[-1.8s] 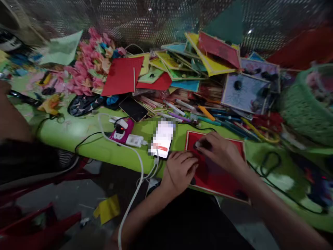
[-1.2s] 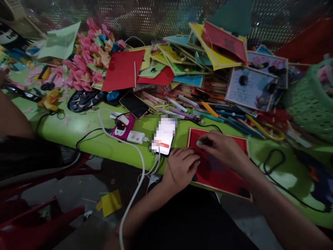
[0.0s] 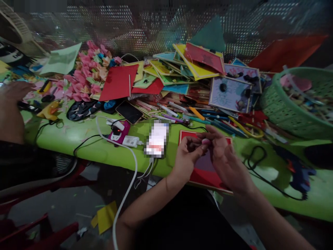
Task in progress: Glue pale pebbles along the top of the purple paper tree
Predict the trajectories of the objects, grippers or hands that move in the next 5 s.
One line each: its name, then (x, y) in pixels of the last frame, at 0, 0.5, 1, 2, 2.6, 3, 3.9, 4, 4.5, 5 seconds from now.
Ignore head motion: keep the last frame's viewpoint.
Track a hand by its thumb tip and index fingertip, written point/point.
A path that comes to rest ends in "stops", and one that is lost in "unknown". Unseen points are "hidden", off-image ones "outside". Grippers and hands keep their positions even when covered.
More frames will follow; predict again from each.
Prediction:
whitish oval pebble: (206, 142) (206, 146) (205, 148) (212, 151) (217, 154) (220, 155) (234, 164) (235, 166) (239, 167) (238, 167)
left hand: (210, 145)/(200, 143) (205, 149)/(202, 143) (205, 151)/(203, 144) (213, 155)/(216, 147) (218, 158)/(220, 152) (223, 157)/(224, 152) (234, 168)/(237, 163) (237, 169)/(238, 164) (242, 172)/(241, 167) (243, 171)/(239, 166)

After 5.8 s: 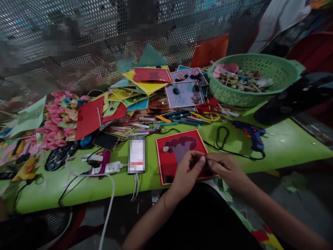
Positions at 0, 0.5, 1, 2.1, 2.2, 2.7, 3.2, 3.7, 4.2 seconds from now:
whitish oval pebble: (203, 159) (203, 160) (198, 158) (193, 160) (188, 147) (178, 142) (178, 144) (178, 145) hidden
left hand: (204, 160)/(203, 156) (204, 160)/(204, 158) (195, 158)/(196, 153) (181, 167)/(180, 164) (170, 167)/(170, 164) (162, 170)/(163, 169) stops
right hand: (208, 162)/(218, 169) (208, 162)/(219, 173) (240, 183)/(240, 180) (182, 159)/(184, 157) (176, 149)/(179, 148) (167, 141)/(171, 143) (169, 142)/(169, 143) (169, 145)/(168, 145) (169, 149)/(164, 149)

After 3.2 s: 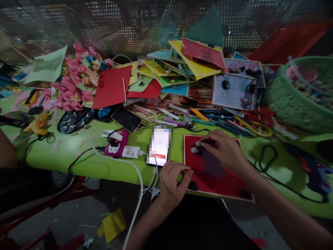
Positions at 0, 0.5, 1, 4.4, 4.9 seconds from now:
right hand: (202, 142)/(200, 143) (201, 145)/(199, 145) (200, 151)/(194, 149) (269, 84)/(274, 81) (266, 86)/(269, 83)

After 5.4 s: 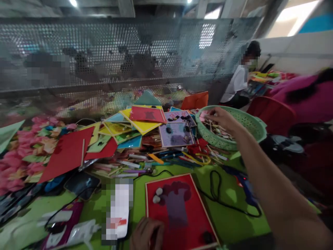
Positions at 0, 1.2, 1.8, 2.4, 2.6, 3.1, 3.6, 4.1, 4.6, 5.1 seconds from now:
cream oval pebble: hidden hidden (176, 186) (174, 202) (174, 204) (175, 205) (176, 208) stops
small pale pebble: hidden (176, 167) (168, 172) stops
left hand: (159, 222)/(162, 227) (163, 227)/(165, 233) (166, 209)/(167, 198) (177, 209)/(173, 195) (177, 211)/(175, 197) (175, 213)/(175, 199) (178, 215)/(179, 204) stops
right hand: (205, 116)/(208, 116) (175, 171)/(174, 169) (179, 186)/(180, 184) (181, 207)/(178, 200) (179, 207)/(180, 202) (175, 211)/(182, 216) (178, 211)/(183, 223) (177, 214)/(180, 215) (179, 207)/(178, 213) (177, 208)/(180, 219)

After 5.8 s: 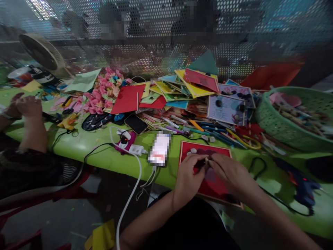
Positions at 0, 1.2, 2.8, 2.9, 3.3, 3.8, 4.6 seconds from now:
cream oval pebble: (207, 160) (209, 161) (217, 162) (218, 164) (217, 166) (217, 165) (218, 163)
left hand: (208, 166)/(209, 158) (212, 167)/(210, 158) (221, 165)/(218, 156) (223, 167)/(218, 157) (220, 171)/(218, 165) (220, 170)/(220, 166) (196, 178)/(190, 162)

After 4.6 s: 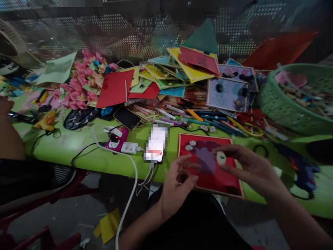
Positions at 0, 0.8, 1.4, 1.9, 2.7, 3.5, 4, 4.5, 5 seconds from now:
cream oval pebble: (221, 158) (200, 144) stops
small pale pebble: (204, 128) (204, 128) (204, 128) (204, 127) (207, 150) (215, 168) (215, 171) (214, 167) (213, 165)
left hand: (197, 176)/(190, 158) (176, 174)/(180, 165) (176, 173)/(178, 166) (175, 172)/(178, 165) (202, 155)/(203, 144) (214, 175)/(220, 165) (210, 178)/(219, 167) (205, 180)/(218, 163) (204, 175)/(216, 162)
right hand: (219, 165)/(216, 151) (201, 146)/(201, 146) (200, 146)/(200, 146) (206, 127)/(206, 127) (212, 153)/(207, 148) (214, 170)/(217, 181) (215, 171)/(220, 186) (213, 168)/(218, 182) (215, 167)/(215, 179)

